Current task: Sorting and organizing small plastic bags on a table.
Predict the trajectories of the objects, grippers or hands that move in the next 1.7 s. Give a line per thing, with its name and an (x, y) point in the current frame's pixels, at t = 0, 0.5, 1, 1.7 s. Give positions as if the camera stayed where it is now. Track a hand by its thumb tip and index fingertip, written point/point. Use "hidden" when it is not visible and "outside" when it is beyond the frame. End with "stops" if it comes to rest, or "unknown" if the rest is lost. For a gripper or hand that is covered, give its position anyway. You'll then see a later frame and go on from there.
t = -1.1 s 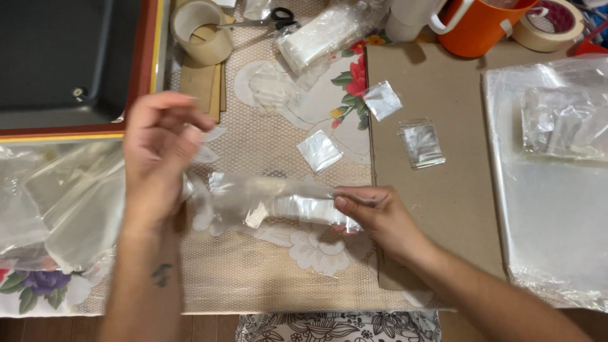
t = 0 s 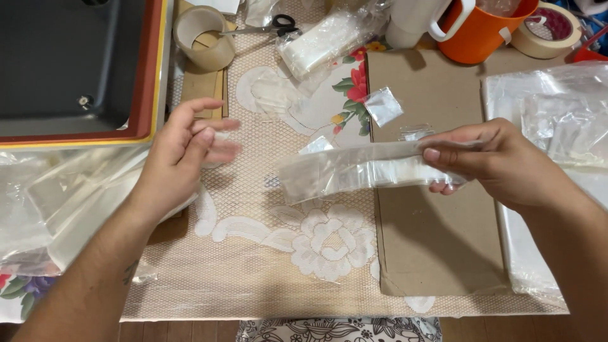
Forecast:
long clear plastic pack of small bags: (375, 169) (314, 152) (298, 163) (296, 175)
left hand: (209, 129)/(221, 104) (347, 197)/(360, 169) (325, 162)/(336, 146) (265, 131)/(279, 123)
right hand: (432, 159)/(417, 147) (375, 168)/(364, 161) (345, 177)/(341, 170) (337, 199)/(332, 190)

